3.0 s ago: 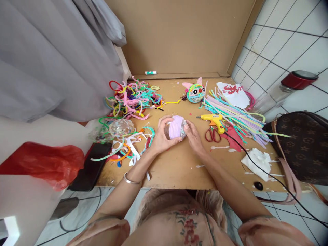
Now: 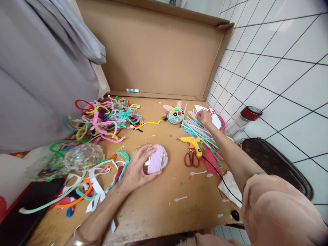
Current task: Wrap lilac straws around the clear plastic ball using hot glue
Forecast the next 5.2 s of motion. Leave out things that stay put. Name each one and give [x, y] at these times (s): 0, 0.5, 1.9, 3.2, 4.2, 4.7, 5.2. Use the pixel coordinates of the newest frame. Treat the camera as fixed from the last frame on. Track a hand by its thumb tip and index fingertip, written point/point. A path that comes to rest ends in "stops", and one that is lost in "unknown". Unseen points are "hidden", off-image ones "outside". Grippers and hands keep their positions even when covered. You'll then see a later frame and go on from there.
clear plastic ball wrapped in lilac: [156, 159] [156, 159] [151, 159] stops
long lilac straw: hidden [231, 74] [168, 195] [164, 203] [160, 207] [159, 206] [159, 200]
right hand: [199, 117]/[197, 117] [237, 65]/[228, 54] [161, 153]/[159, 147] [156, 160]/[152, 155] [157, 157]/[153, 156] [159, 157]/[156, 160] [159, 156]/[157, 161]

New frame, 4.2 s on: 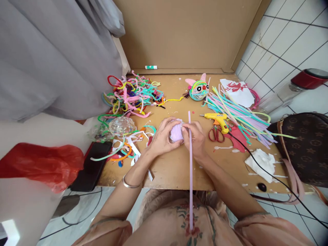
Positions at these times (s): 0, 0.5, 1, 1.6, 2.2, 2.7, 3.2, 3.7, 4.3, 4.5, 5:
clear plastic ball wrapped in lilac: [177, 132] [177, 132] [177, 132] [176, 131] [175, 131] [175, 130] [174, 129] stops
long lilac straw: [191, 167] [190, 167] [189, 163] [188, 164] [191, 162] [186, 159] [190, 160] stops
yellow hot glue gun: [218, 120] [218, 120] [218, 120] [218, 120] [218, 120] [218, 120] [217, 118] [221, 114] [205, 117] [200, 122] [198, 124]
left hand: [181, 141]/[181, 123] [181, 142]/[183, 125] [180, 141]/[182, 124] [179, 141]/[181, 124] [178, 140]/[179, 123] [176, 138]/[178, 123] [175, 136]/[177, 126] [174, 136]/[175, 126] [172, 135]/[175, 125] [172, 135]/[175, 126] [173, 135]/[167, 122]
right hand: [184, 129]/[181, 128] [185, 129]/[183, 131] [185, 129]/[183, 132] [185, 129]/[183, 132] [184, 129]/[183, 132] [194, 137]/[186, 128] [214, 120]/[224, 121] [219, 120]/[229, 119] [200, 121]/[206, 119] [197, 126]/[201, 124] [196, 128]/[201, 126]

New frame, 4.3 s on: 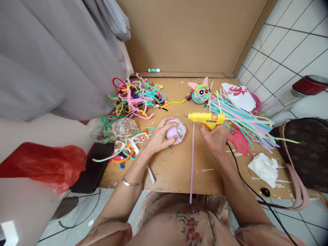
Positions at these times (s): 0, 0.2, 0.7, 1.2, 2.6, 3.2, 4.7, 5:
yellow hot glue gun: [208, 120] [203, 124] [201, 126] [201, 126] [201, 126] [201, 126] [221, 120] [220, 120]
left hand: [175, 138]/[178, 127] [175, 137]/[178, 128] [176, 137]/[171, 124] stops
right hand: [203, 124]/[208, 122] [200, 129]/[204, 127] [199, 131]/[204, 129] [200, 131]/[205, 131] [202, 131]/[206, 131] [202, 131]/[206, 130] [218, 124]/[226, 124] [211, 128]/[211, 126]

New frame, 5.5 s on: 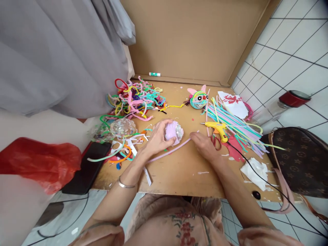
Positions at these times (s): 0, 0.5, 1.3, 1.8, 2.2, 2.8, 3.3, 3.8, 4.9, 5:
long lilac straw: [174, 150] [200, 175] [193, 184] [193, 184] [193, 185] [193, 185] [194, 185] [194, 186] [182, 184] [180, 184]
left hand: [173, 138]/[172, 123] [174, 138]/[172, 123] [174, 139]/[174, 124] [174, 139]/[174, 124] [173, 140]/[174, 124] [173, 140]/[174, 124] [173, 139]/[176, 126] [174, 140]/[176, 130] [174, 140]/[178, 132] [174, 140]/[178, 132]
right hand: [195, 138]/[190, 138] [191, 141]/[187, 131] [181, 145]/[176, 137] [181, 145]/[175, 137] [180, 146]/[174, 138] [180, 146]/[174, 139] [180, 146]/[173, 139] [180, 145]/[173, 140] [177, 147]/[173, 136] [180, 145]/[174, 134]

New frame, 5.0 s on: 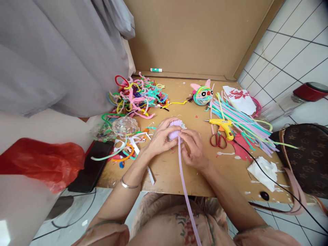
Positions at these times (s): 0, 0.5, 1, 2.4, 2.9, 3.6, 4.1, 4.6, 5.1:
right hand: [184, 145]/[178, 133] [190, 139]/[181, 127] [189, 139]/[180, 129] [187, 138]/[180, 128] [186, 138]/[180, 129] [186, 137]/[181, 129] [180, 146]/[173, 141] [182, 142]/[175, 141] [182, 142]/[175, 140]

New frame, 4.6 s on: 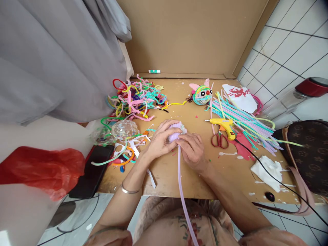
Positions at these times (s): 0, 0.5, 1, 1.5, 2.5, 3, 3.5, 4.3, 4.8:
long lilac straw: [181, 190] [182, 190] [187, 190] [189, 190] [194, 191] [186, 192] [207, 189] [202, 191] [198, 191]
left hand: [179, 141]/[182, 133] [179, 140]/[181, 126] [177, 141]/[181, 126] [176, 141]/[179, 130] [180, 144]/[180, 127] [180, 145]/[181, 128] [179, 148]/[181, 129] stops

